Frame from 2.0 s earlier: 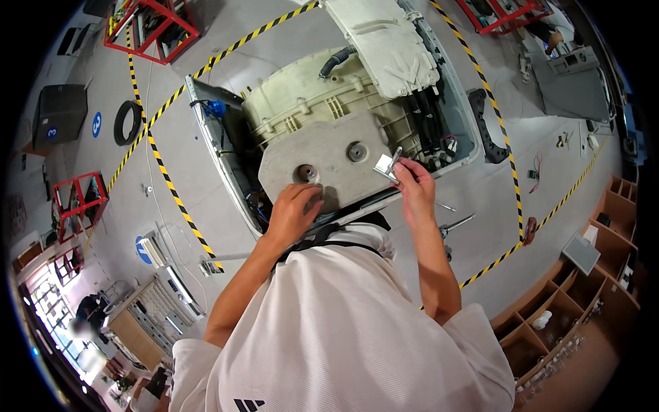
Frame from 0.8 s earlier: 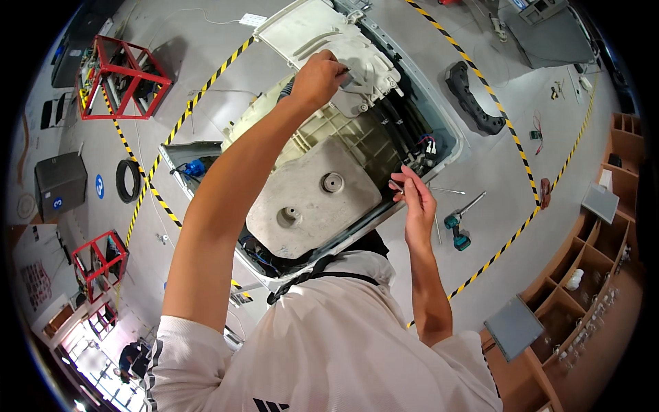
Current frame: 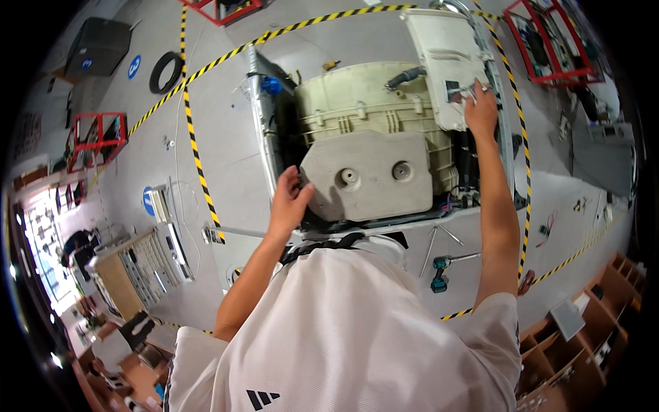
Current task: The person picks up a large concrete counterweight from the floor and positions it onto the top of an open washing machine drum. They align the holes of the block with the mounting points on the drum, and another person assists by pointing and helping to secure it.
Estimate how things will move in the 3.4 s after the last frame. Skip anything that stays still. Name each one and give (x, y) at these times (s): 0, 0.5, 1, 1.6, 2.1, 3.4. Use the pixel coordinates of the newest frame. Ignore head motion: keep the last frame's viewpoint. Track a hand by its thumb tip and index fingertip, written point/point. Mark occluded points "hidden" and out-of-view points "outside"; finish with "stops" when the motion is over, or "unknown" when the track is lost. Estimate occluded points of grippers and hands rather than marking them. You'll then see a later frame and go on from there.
concrete counterweight block: (369, 176) (369, 176) (376, 177) (378, 182) (370, 176) (285, 236)
left hand: (312, 184)/(295, 167) (301, 161)/(316, 168) (312, 174)/(331, 177) (313, 168)/(338, 174) (307, 160)/(333, 167) (212, 233)/(234, 226)
right hand: (471, 96)/(478, 79) (424, 155)/(438, 141) (419, 174)/(431, 162) (422, 183)/(432, 170) (412, 173)/(421, 164) (328, 231)/(349, 192)

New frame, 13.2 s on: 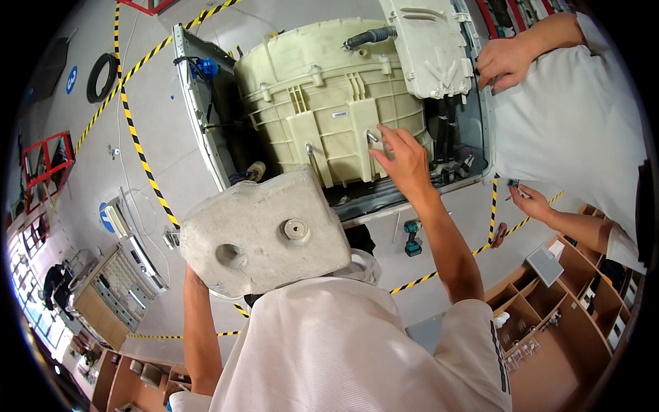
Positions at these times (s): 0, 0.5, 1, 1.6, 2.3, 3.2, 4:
concrete counterweight block: hidden hidden hidden (266, 231) (309, 221) (340, 169) (335, 157)
right hand: (374, 147)/(377, 131) (370, 137)/(371, 129) (342, 194)/(343, 175) (313, 203)/(319, 177) (381, 211)/(384, 180) (408, 140)/(400, 131) (394, 125)/(388, 121)

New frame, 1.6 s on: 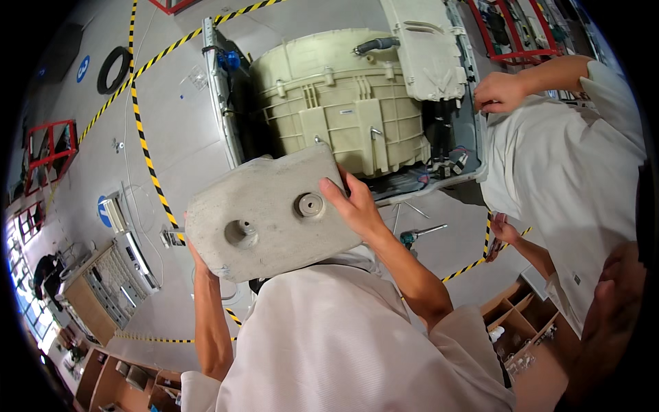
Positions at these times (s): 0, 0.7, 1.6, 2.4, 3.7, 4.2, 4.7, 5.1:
concrete counterweight block: (273, 214) (318, 199) (346, 159) (342, 150) stops
left hand: (186, 217)/(208, 202) (204, 176)/(238, 167) (253, 134)/(286, 134) (255, 131)/(277, 126) (256, 130)/(279, 126) (259, 133)/(285, 128) stops
right hand: (322, 184)/(327, 166) (385, 191)/(387, 166) (408, 135)/(401, 129) (396, 122)/(390, 122) (384, 123)/(384, 121) (381, 126)/(385, 121) (386, 120)/(387, 118) (385, 121)/(388, 121)

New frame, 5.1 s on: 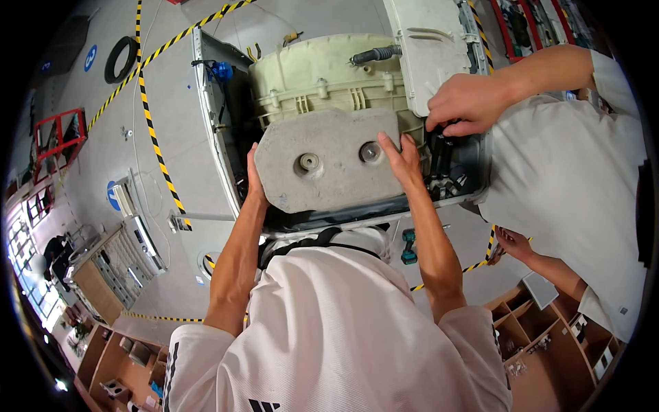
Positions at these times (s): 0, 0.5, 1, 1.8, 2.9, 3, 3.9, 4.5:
left hand: (253, 143)/(282, 137) (254, 142)/(284, 137) (252, 142)/(280, 137) (249, 139)/(280, 139) (287, 189)/(257, 155) (286, 188)/(256, 155) (279, 200)/(253, 171) (274, 214)/(264, 187)
right hand: (381, 135)/(386, 131) (382, 138)/(389, 130) (392, 137)/(391, 132) (390, 156)/(400, 144) (397, 160)/(406, 145) (395, 160)/(405, 144) (390, 165)/(402, 148) (389, 179)/(408, 162)

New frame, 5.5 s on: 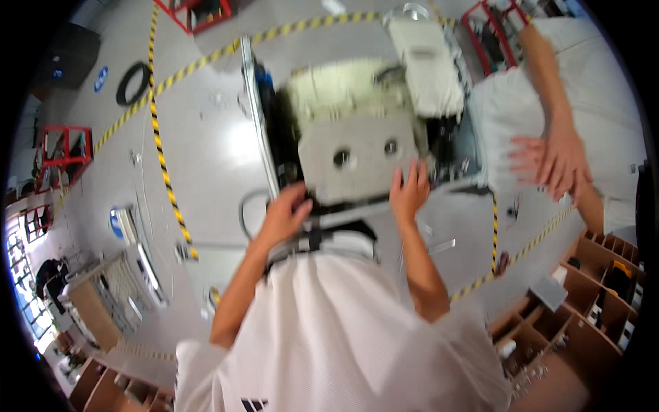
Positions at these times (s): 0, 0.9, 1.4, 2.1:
left hand: (309, 202)/(306, 183) (266, 215)/(271, 203) (180, 212)/(204, 194) (167, 231)/(164, 208)
right hand: (400, 168)/(414, 156) (330, 191)/(340, 167) (175, 262)/(167, 233) (156, 220)/(157, 211)

